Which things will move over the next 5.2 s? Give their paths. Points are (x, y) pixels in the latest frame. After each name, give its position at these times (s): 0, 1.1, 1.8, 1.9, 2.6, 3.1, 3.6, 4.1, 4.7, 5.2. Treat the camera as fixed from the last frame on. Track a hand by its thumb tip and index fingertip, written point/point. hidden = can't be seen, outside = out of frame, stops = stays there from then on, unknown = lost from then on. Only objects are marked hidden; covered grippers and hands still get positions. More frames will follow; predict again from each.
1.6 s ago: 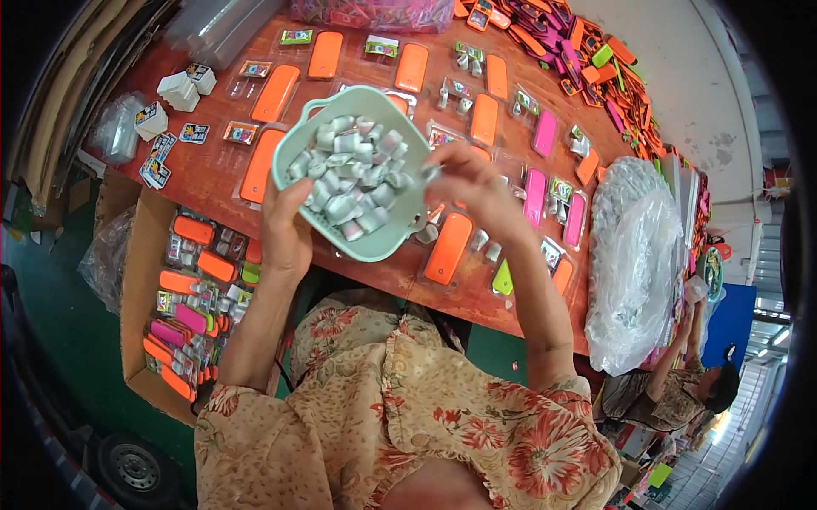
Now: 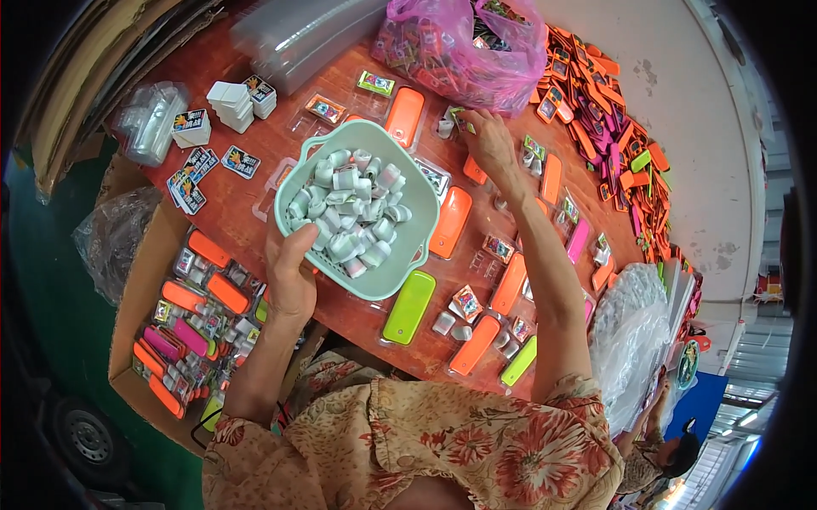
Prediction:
mint green plastic basket of small white rolls: hidden (325, 198) (341, 201) (349, 207) (338, 218) (315, 206) (266, 212) (246, 215) (255, 205) (246, 211)
pair of small white wrapped rolls: hidden hidden hidden hidden hidden hidden (367, 155) (380, 78) (352, 105) (352, 105)
pair of small white wrapped rolls: hidden hidden hidden hidden hidden hidden hidden hidden (290, 171) (329, 141)
right hand: (470, 132)/(466, 117) (475, 154)/(473, 146) (417, 170)/(408, 147) (392, 185)/(374, 164) (331, 192)/(342, 174) (392, 176)/(387, 164) (371, 170)/(366, 148) (382, 82)/(380, 71) (302, 185)/(294, 156) (340, 137)/(324, 124)

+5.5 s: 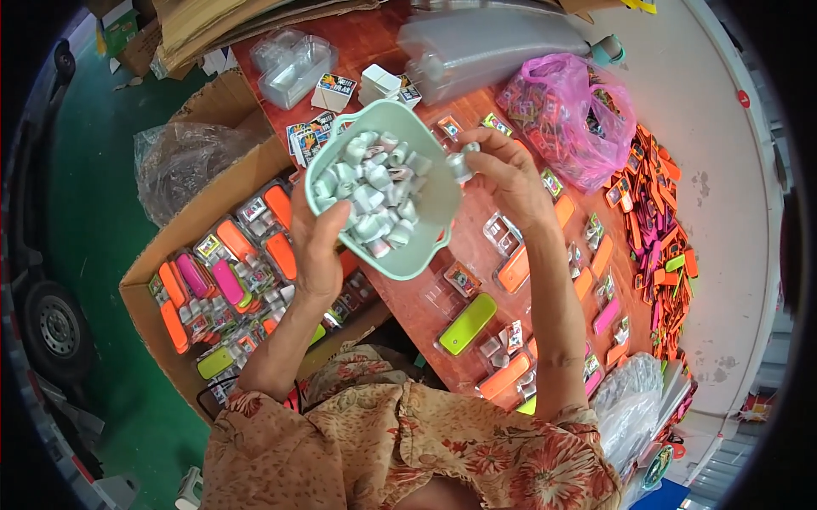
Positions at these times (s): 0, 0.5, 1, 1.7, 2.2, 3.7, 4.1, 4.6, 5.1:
mint green plastic basket of small white rolls: (382, 189) (332, 187) (347, 189) (363, 194) (353, 199) (300, 198) (341, 201) (346, 188) (333, 201)
pair of small white wrapped rolls: (462, 162) (457, 120) (433, 133) (438, 139) stops
pair of small white wrapped rolls: hidden hidden hidden hidden hidden hidden hidden (397, 205) (446, 286)
left hand: (340, 207)/(325, 168) (286, 210)/(275, 177) (305, 211)/(288, 175) (332, 215)/(318, 173) (315, 225)/(301, 184) (263, 228)/(250, 194) (307, 226)/(286, 184) (294, 207)/(286, 169) (281, 217)/(276, 185)
right hand: (472, 155)/(462, 141) (451, 117)/(462, 108) (436, 147)/(446, 135) (409, 182)/(415, 171) (381, 221)/(381, 208) (412, 208)/(407, 190) (384, 209)/(392, 196) (391, 231)/(399, 202) (447, 303)/(456, 277)

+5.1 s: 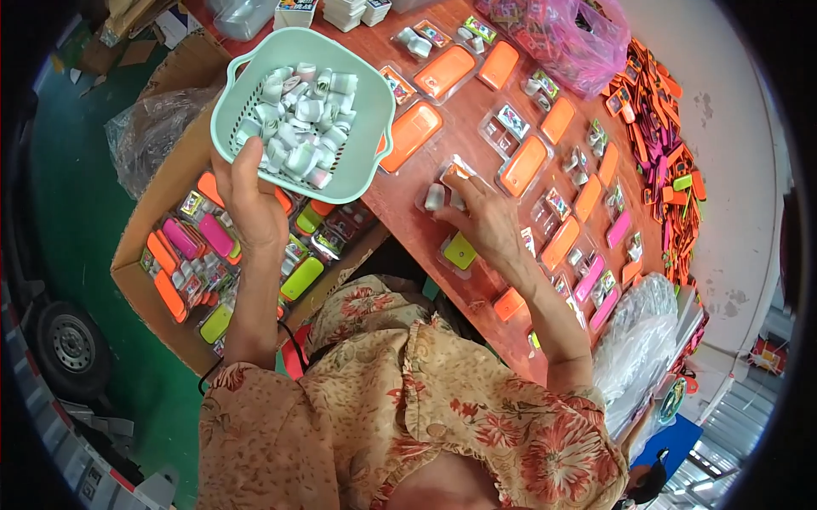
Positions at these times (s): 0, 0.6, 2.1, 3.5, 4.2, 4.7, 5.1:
mint green plastic basket of small white rolls: (303, 116) (368, 134) (417, 142) (472, 151) (474, 154) (560, 270) (642, 387)
bunch of small white wrapped rolls: hidden hidden (524, 154) (504, 145) hidden hidden hidden
left hand: (247, 141)/(241, 113) (315, 156)/(301, 118) (362, 159)/(348, 116) (434, 166)/(411, 109) (413, 139)/(419, 112) (514, 221)/(519, 203) (552, 356)/(580, 324)
right hand: (446, 216)/(453, 186) (478, 214)/(469, 191) (534, 137)/(516, 148) (513, 163)/(521, 155) (564, 237)/(568, 233) (513, 333)/(533, 314) (600, 397)/(609, 397)

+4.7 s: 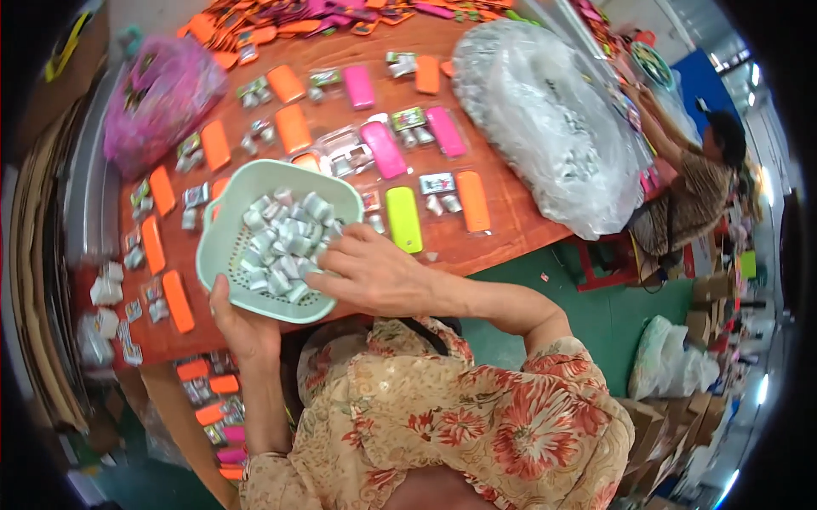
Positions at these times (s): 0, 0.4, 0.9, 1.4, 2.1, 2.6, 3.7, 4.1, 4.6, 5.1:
mint green plastic basket of small white rolls: (280, 240) (572, 120) (589, 131) stops
left hand: (220, 276)/(236, 243) (438, 242)/(420, 190) (435, 237)/(433, 192) (427, 222)/(422, 208) (388, 242)/(384, 219) (398, 260)/(391, 230) (362, 257)/(354, 238) (367, 262)/(361, 259) (337, 202)/(338, 180) (335, 195)/(343, 176)
right hand: (343, 301)/(323, 278) (557, 185)/(561, 174) (536, 169)/(530, 152) (446, 218)/(449, 211) (428, 216)/(430, 207) (426, 209)/(434, 204) (382, 243)/(383, 239) (385, 227)/(384, 219) (361, 161)/(362, 155) (359, 157)/(365, 150)

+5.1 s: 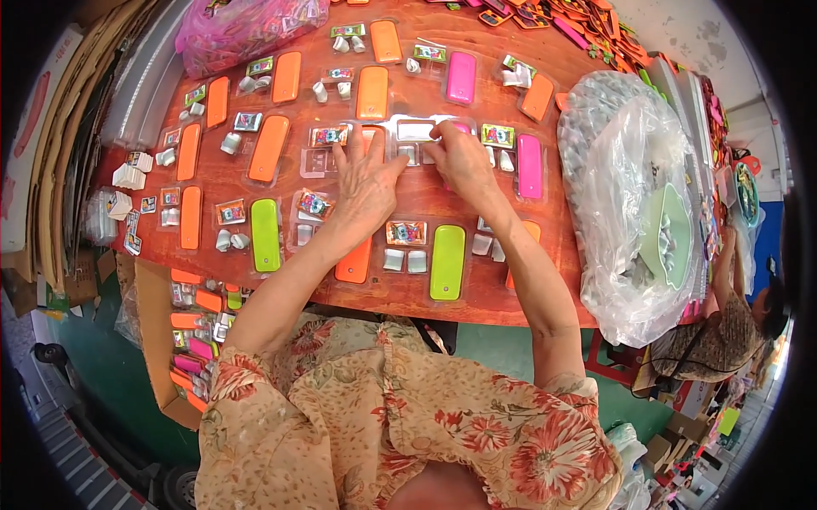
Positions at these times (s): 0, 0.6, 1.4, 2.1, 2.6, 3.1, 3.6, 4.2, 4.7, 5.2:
left hand: (388, 177)/(405, 159) (388, 173)/(402, 159) (364, 159)/(377, 141) (389, 175)/(397, 160) (391, 174)/(399, 161) (396, 173)/(401, 162) (394, 174)/(401, 161) (392, 169)/(387, 160) stops
right hand: (430, 147)/(439, 142) (463, 154)/(462, 148) (437, 155)/(439, 150) (423, 158)/(427, 155) (424, 153)/(434, 151) (437, 151)/(437, 146) (431, 159)/(425, 151) (415, 168)/(413, 152) (422, 151)/(423, 140) (430, 159)/(431, 146)

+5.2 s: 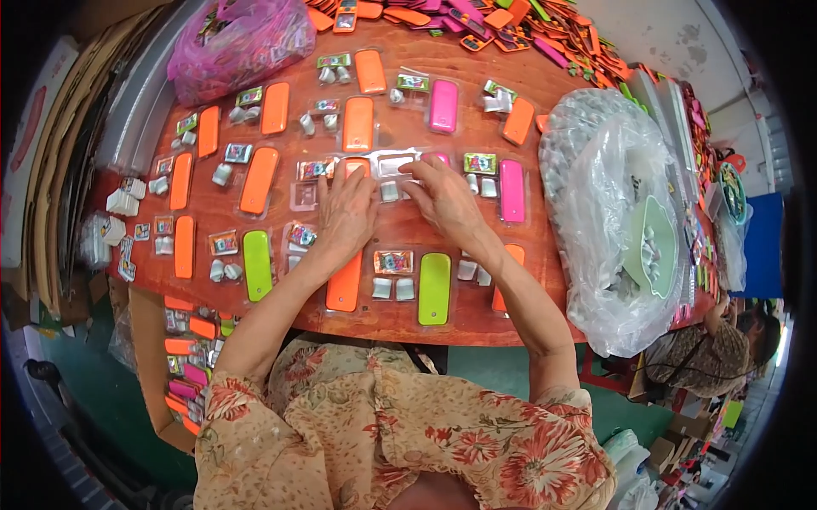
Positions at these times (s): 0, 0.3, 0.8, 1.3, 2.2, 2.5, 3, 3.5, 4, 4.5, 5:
small white roll in clear wrapper: (497, 102) (497, 102) (497, 102) (497, 102) (490, 104) (490, 107) (485, 90) (485, 98) (474, 100) (460, 101) (462, 101)
small white clear-wrapped packet: hidden hidden hidden hidden hidden hidden hidden (463, 104) (454, 111) (438, 109) (391, 104)
left hand: (374, 201)/(373, 188) (363, 203)/(362, 190) (372, 208)/(370, 198) (373, 209)/(371, 202) (419, 127)/(417, 123) (450, 96)/(449, 89) (478, 79)/(484, 86) (474, 110)/(473, 113) (463, 109)/(465, 118) (447, 106)/(451, 118) (401, 103)/(403, 112)
right hand: (412, 188)/(412, 175) (633, 161)/(630, 151) (609, 169)/(607, 169) (612, 170)/(610, 172) (495, 109)/(509, 104) (495, 105)/(505, 99) (494, 89)/(495, 81) (493, 93)/(488, 89) (483, 100)/(478, 100) (471, 99)/(471, 95) (477, 101)/(473, 101)

